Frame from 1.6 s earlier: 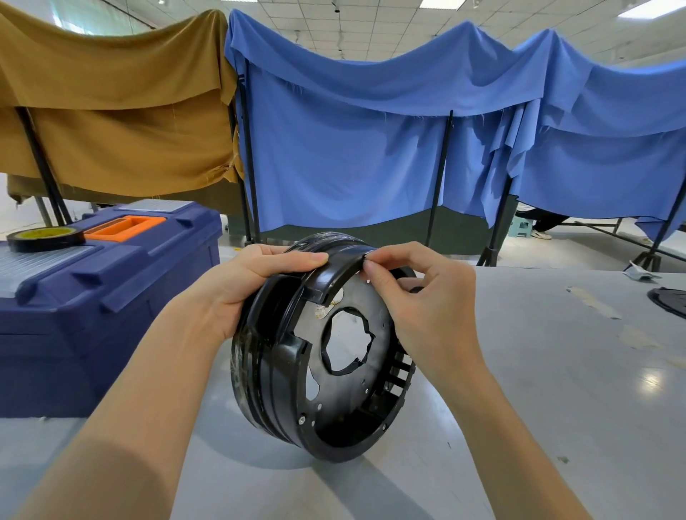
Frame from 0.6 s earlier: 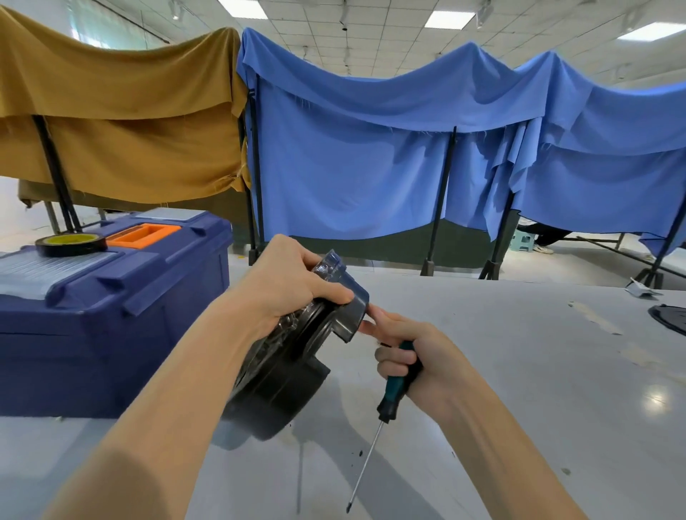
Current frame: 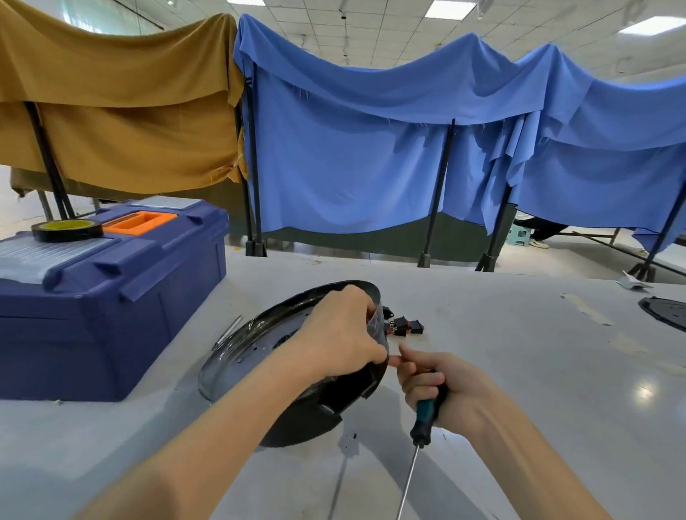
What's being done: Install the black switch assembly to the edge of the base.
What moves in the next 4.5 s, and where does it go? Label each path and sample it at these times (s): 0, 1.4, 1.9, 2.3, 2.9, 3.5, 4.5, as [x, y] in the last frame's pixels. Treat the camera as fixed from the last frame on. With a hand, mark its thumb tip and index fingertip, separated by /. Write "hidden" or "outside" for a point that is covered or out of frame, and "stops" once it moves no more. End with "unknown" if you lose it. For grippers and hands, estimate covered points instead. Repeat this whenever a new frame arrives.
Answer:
round black appliance base: [292, 362] [303, 387] stops
teal-handled screwdriver: [422, 431] [416, 480] [423, 487] [451, 336] [430, 346] [428, 344] [399, 332]
left hand: [386, 347]/[363, 338] [389, 399]/[390, 359] [389, 402]/[390, 363] [389, 405]/[384, 373] stops
right hand: [395, 345]/[391, 359] [388, 363]/[410, 402] [390, 371]/[413, 403] [497, 260]/[493, 275] [457, 269]/[449, 286] [453, 259]/[442, 287] [408, 286]/[384, 300]

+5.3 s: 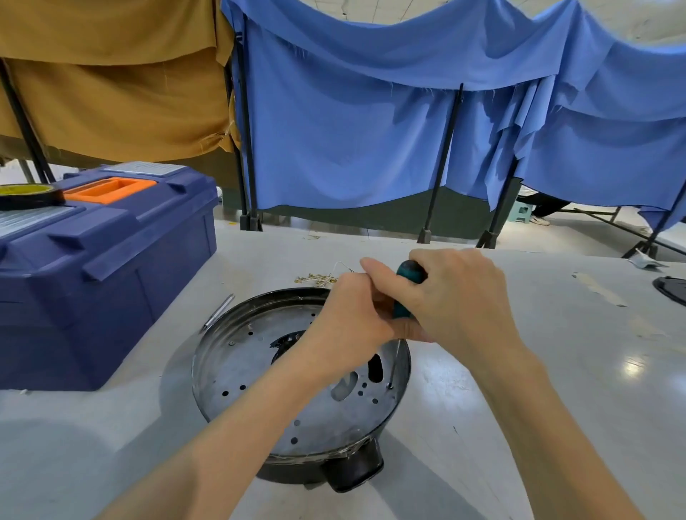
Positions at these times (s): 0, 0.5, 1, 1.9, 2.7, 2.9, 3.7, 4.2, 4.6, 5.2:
teal-handled screwdriver: [402, 309] [411, 306] [417, 311] [410, 311] [406, 317] [411, 316] [410, 316] [401, 312] [409, 315] [408, 316]
left hand: [424, 329]/[424, 317] [430, 325]/[419, 298] [410, 326]/[417, 302] [415, 329]/[420, 305] [412, 344]/[420, 309] [404, 330]/[418, 306] [408, 336]/[425, 324] [403, 330]/[418, 325] [411, 329]/[425, 330] [410, 333]/[423, 329]
right hand: [363, 271]/[422, 297] [391, 264]/[435, 276] [388, 263]/[408, 267] [393, 266]/[405, 266] [379, 283]/[400, 281] [381, 282]/[403, 273] [389, 281]/[404, 271] [394, 282]/[396, 264] [393, 271]/[434, 276] [383, 274]/[417, 277]

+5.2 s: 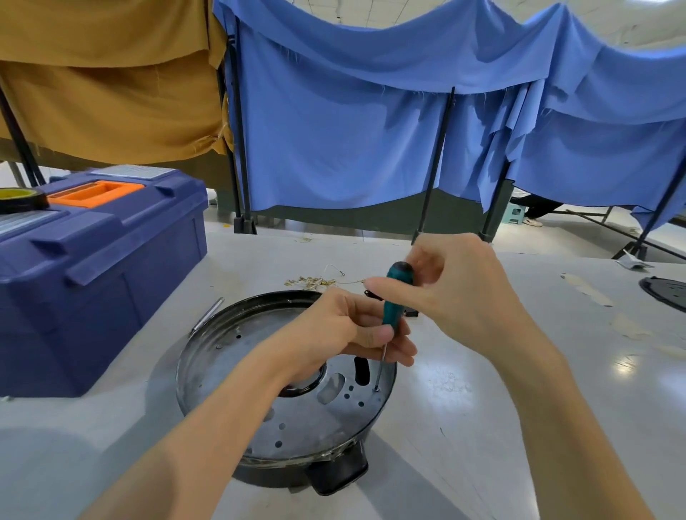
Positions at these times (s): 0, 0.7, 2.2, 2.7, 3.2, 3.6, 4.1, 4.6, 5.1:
teal-handled screwdriver: [391, 318] [404, 309] [384, 321] [387, 315] [400, 338] [400, 379] [403, 335] stops
left hand: [394, 336]/[407, 332] [408, 330]/[416, 333] [397, 328]/[410, 338] [398, 325]/[405, 337] [412, 340]/[427, 338] [410, 346]/[426, 339] [410, 352]/[424, 334] [415, 348]/[430, 348] [408, 344]/[426, 351]
right hand: [365, 277]/[400, 280] [399, 212]/[391, 284] [404, 220]/[379, 276] [365, 230]/[372, 277] [396, 237]/[412, 296] [466, 248]/[406, 304] [393, 220]/[413, 285] [382, 235]/[425, 294] [385, 231]/[419, 296]

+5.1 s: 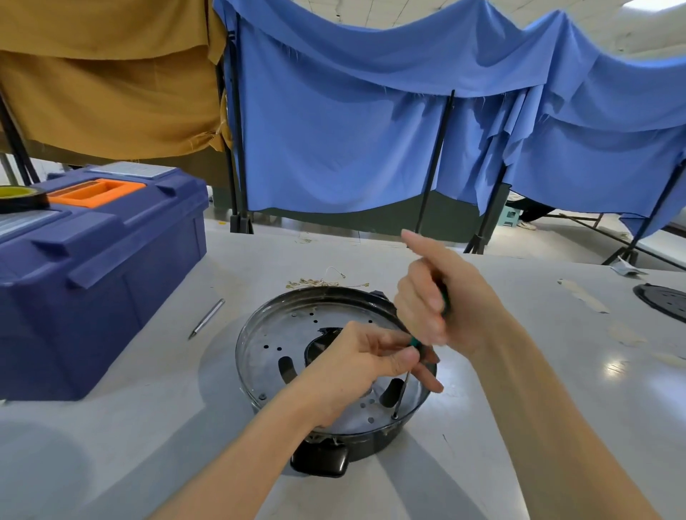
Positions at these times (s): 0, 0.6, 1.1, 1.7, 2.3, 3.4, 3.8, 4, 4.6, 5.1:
round black appliance base: [334, 370] [334, 370] [334, 370] [334, 370] [334, 370] [334, 370] [334, 370] [335, 375] [334, 350] [360, 322]
teal-handled screwdriver: [416, 343] [418, 349] [415, 333] [412, 339] [420, 346] [404, 389] [505, 364] [472, 380] [465, 386] [494, 374]
left hand: [415, 352]/[432, 360] [414, 357]/[429, 361] [415, 353]/[432, 365] [414, 350]/[431, 358] [404, 347]/[425, 356] [415, 359]/[427, 350] [403, 314]/[415, 338] [405, 363]/[399, 381] [407, 374]/[398, 372] [391, 239]/[367, 240]
right hand: [396, 240]/[430, 306] [398, 241]/[436, 308] [389, 241]/[411, 307] [394, 234]/[428, 302] [405, 227]/[431, 299] [452, 244]/[402, 308] [445, 261]/[453, 305] [407, 343]/[422, 353] [420, 340]/[429, 341] [442, 281]/[424, 289]

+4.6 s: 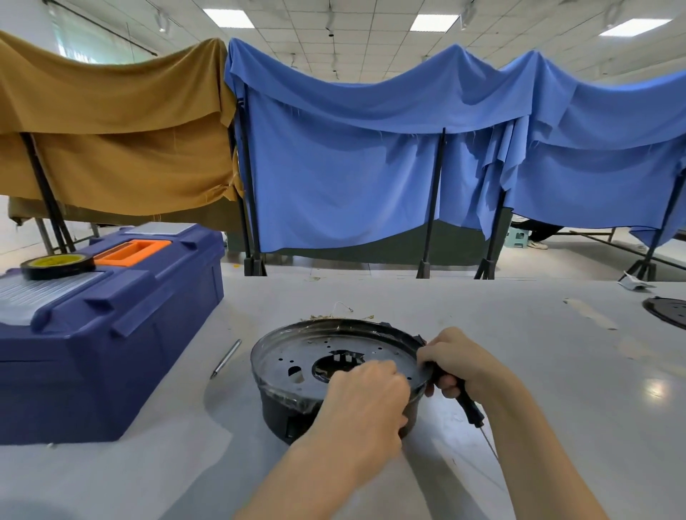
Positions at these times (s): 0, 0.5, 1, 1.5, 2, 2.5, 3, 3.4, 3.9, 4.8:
round black appliance base: [339, 377] [349, 347] [350, 378] [350, 420] [345, 426] [345, 424] [345, 424] [345, 424] [345, 426] [341, 419]
teal-handled screwdriver: [469, 409] [504, 391] [512, 390] [490, 404] [490, 388] [388, 305] [435, 331] [452, 378] [452, 384] [452, 384]
left hand: [408, 397]/[398, 395] [377, 277]/[360, 279] [311, 282]/[308, 303] [314, 375]/[311, 373] [321, 364]/[315, 352] [409, 321]/[415, 310] [355, 335]/[361, 292] [329, 339]/[336, 333] [329, 339]/[338, 333] [322, 345]/[333, 330]
right hand: [423, 366]/[430, 366] [434, 309]/[420, 317] [419, 340]/[420, 350] [410, 387]/[454, 376] [415, 330]/[435, 364] [405, 261]/[383, 264] [443, 349]/[465, 366] [466, 402]/[485, 393] [433, 338]/[431, 337] [408, 352]/[414, 326]

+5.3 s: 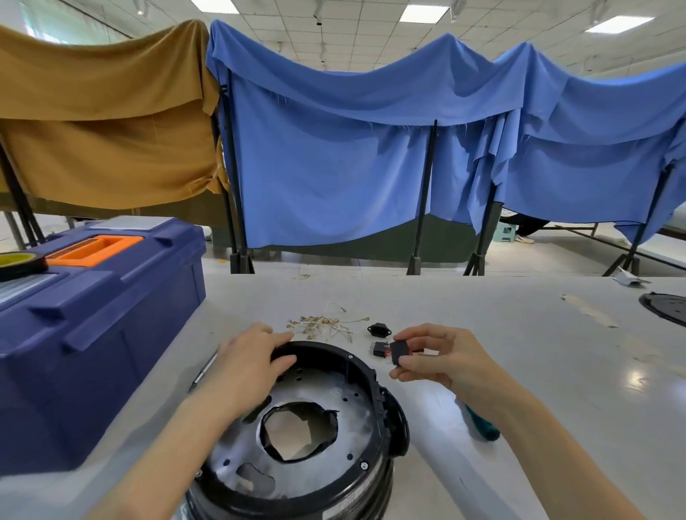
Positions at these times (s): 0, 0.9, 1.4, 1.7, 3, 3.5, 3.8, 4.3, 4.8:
round black appliance base: [294, 432] [287, 437] [287, 438] [287, 439] [287, 442] [287, 444] stops
small black switch: [400, 352] [391, 381] [392, 384] [391, 382] [384, 381] [384, 382] [380, 382] [374, 379] [372, 382]
left hand: [293, 350]/[295, 328] [371, 388]/[365, 353] [371, 387]/[363, 347] [371, 388]/[363, 349] [370, 387]/[363, 349] [369, 387]/[362, 352] [369, 389]/[364, 354] [366, 387]/[364, 363] [364, 385]/[360, 356]
right hand: [399, 367]/[395, 345] [400, 390]/[395, 375] [401, 396]/[398, 382] [400, 393]/[396, 379] [390, 398]/[389, 381] [389, 396]/[384, 382] [385, 395]/[381, 382] [383, 383]/[377, 383] [389, 380]/[375, 382]

